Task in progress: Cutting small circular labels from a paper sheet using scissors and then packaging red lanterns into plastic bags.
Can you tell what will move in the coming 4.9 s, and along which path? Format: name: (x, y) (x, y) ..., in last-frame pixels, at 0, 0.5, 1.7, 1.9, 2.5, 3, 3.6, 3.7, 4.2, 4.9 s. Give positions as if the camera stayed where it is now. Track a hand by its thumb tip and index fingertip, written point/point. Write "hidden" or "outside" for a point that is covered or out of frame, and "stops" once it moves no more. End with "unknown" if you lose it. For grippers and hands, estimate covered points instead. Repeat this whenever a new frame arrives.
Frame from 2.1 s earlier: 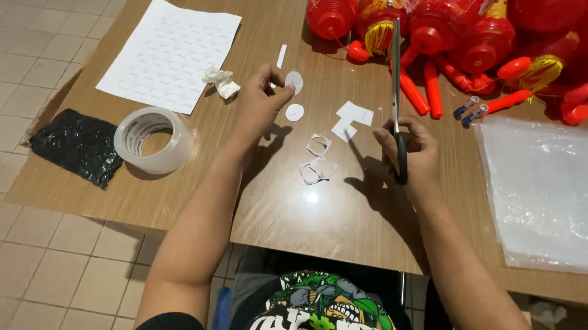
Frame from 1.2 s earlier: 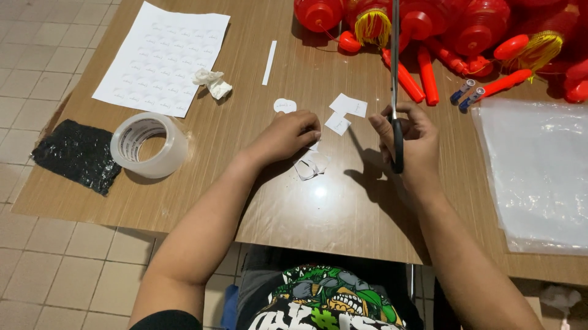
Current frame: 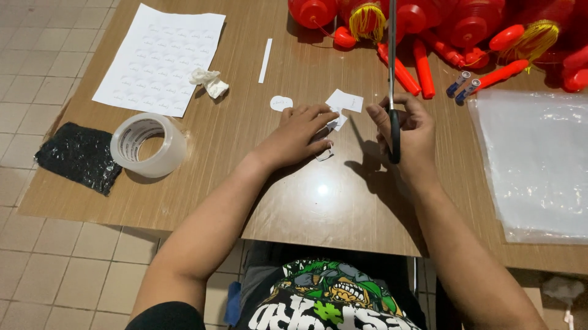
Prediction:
black-handled scissors: (391, 93) (395, 94) (395, 90) (396, 88) (389, 90) (377, 94) (386, 90) (383, 93) (345, 112) (348, 114)
small white paper label with writing: (338, 121) (321, 128) (359, 156) (359, 159) (340, 108) (346, 116) (341, 102) (337, 93) (321, 82) (323, 87)
white paper scrap with round hole: (324, 131) (312, 125) hidden hidden (304, 144) stops
white paper scrap with round hole: (323, 151) (313, 146) hidden hidden (313, 156) stops
left hand: (331, 143)/(337, 116) (312, 134)/(318, 119) (356, 169)/(357, 151) (360, 170)/(360, 158) (351, 111)/(351, 111) (362, 113)/(349, 121) (341, 98)/(344, 95) (334, 91)/(335, 95) (320, 79)/(323, 88) (324, 83)/(325, 95)
right hand: (370, 106)/(379, 108) (373, 107)/(383, 107) (371, 106)/(383, 106) (371, 106)/(384, 105) (367, 108)/(378, 107) (356, 126)/(371, 107) (366, 116)/(380, 103) (362, 119)/(373, 106) (333, 146)/(336, 129) (336, 144)/(336, 132)

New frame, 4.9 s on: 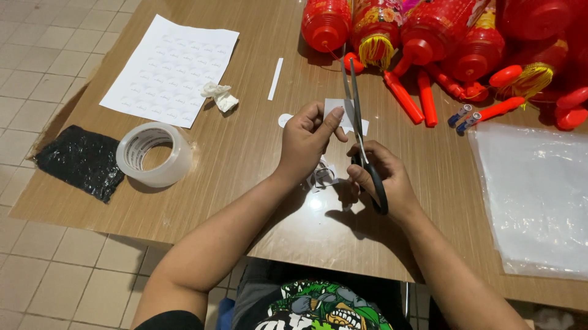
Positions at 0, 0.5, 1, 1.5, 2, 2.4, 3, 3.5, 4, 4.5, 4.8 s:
small white paper label with writing: (337, 112) (337, 112) (335, 111) (332, 108) (327, 105) (326, 104) (331, 109) (334, 111) (335, 112) (330, 108) (327, 106)

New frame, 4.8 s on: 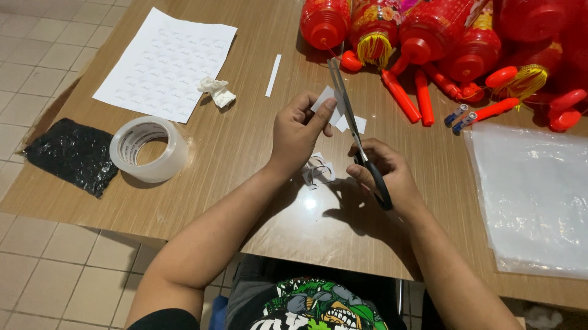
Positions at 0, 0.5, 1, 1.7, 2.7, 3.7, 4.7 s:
small white paper label with writing: (326, 102) (324, 101) (322, 101) (329, 94) (328, 89) (324, 88) (318, 87)
left hand: (333, 100)/(332, 112) (332, 100)/(332, 110) (327, 97)/(328, 107) (334, 102)/(335, 115) (325, 95)/(329, 110) (318, 90)/(322, 106) (309, 85)/(315, 95)

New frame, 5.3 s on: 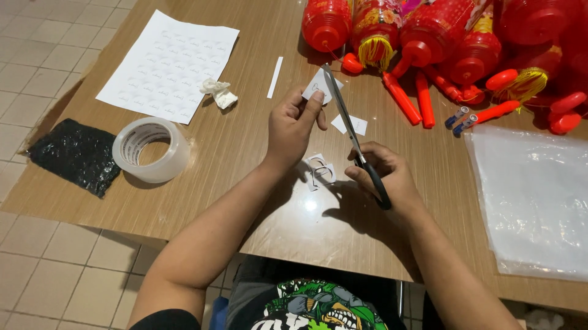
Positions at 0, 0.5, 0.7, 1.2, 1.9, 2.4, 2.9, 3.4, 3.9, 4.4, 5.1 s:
small white paper label with writing: (321, 87) (334, 98) (334, 99) (329, 99) (327, 97) (324, 97) (321, 95) (322, 94) (332, 102) (330, 100) (324, 97)
left hand: (320, 92)/(327, 101) (333, 105)/(338, 115) (333, 106)/(339, 116) (330, 101)/(333, 113) (325, 98)/(328, 113) (320, 94)/(325, 107) (315, 91)/(320, 103) (321, 94)/(326, 108) (332, 103)/(334, 119) (330, 101)/(332, 114) (322, 94)/(327, 106)

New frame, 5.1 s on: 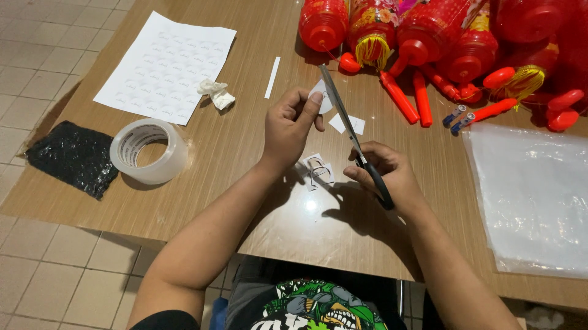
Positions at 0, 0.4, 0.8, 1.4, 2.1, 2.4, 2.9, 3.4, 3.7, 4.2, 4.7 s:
left hand: (319, 94)/(323, 106) (322, 98)/(326, 111) (325, 99)/(328, 113) (321, 96)/(324, 108) (326, 101)/(332, 111) (323, 97)/(330, 110) (321, 96)/(326, 110) (326, 102)/(330, 118) stops

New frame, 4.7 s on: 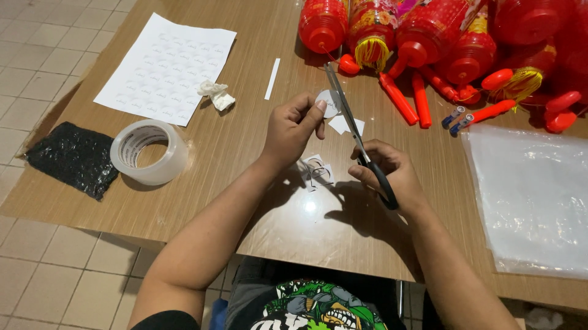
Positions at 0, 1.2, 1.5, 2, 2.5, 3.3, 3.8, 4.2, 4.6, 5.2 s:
black-handled scissors: (356, 137) (355, 137) (356, 137) (356, 137) (353, 138) (353, 138) (351, 139) (351, 139) (356, 135) (401, 117)
small white paper label with writing: (327, 103) (324, 100) (329, 107) (328, 107) (326, 106) (327, 111) (324, 113) (321, 112) (300, 91) hidden
left hand: (324, 101)/(327, 118) (317, 95)/(324, 107) (326, 101)/(330, 113) (324, 100)/(328, 114) (321, 97)/(326, 111) (324, 101)/(326, 116) (322, 101)/(324, 117) (319, 100)/(320, 117) (294, 81)/(297, 98) (306, 108)/(300, 98)
right hand: (349, 170)/(351, 154) (347, 171)/(349, 156) (350, 168)/(351, 154) (349, 170)/(351, 156) (347, 171)/(348, 157) (347, 170)/(348, 155) (346, 172)/(348, 158) (345, 173)/(347, 161) (350, 167)/(351, 157) (388, 131)/(386, 136)

